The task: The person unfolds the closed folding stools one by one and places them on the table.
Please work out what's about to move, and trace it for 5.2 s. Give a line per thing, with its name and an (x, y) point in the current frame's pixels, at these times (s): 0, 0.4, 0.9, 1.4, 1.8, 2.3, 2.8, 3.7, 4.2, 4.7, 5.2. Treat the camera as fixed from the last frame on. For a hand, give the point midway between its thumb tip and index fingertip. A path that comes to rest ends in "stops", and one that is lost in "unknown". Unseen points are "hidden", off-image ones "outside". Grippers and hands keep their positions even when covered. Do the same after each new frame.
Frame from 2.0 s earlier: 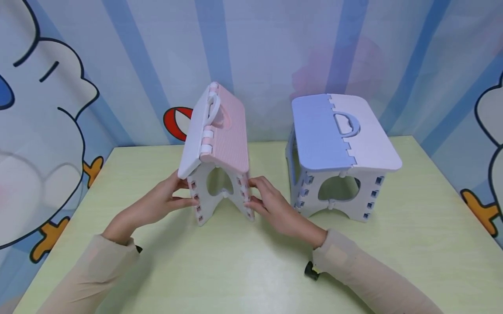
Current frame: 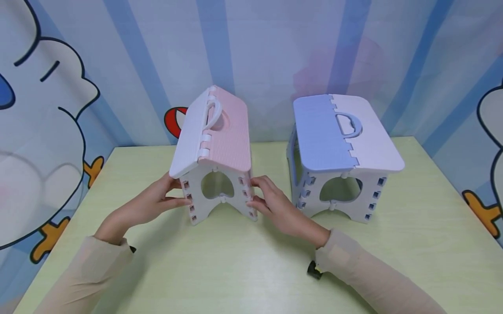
left hand: (196, 182) (195, 182) (194, 181) (193, 182) (194, 183) (184, 180) (167, 150) (177, 138) (190, 131) (199, 126) (204, 128)
right hand: (247, 190) (247, 191) (248, 191) (248, 190) (247, 191) (247, 190) (256, 172) (254, 142) (243, 131) (233, 125) (224, 121)

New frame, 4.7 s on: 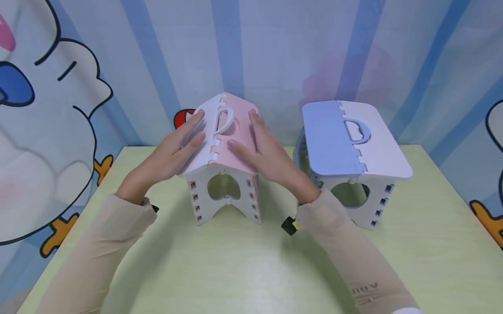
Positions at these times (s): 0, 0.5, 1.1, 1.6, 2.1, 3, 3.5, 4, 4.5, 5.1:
right hand: (242, 127) (234, 124) stops

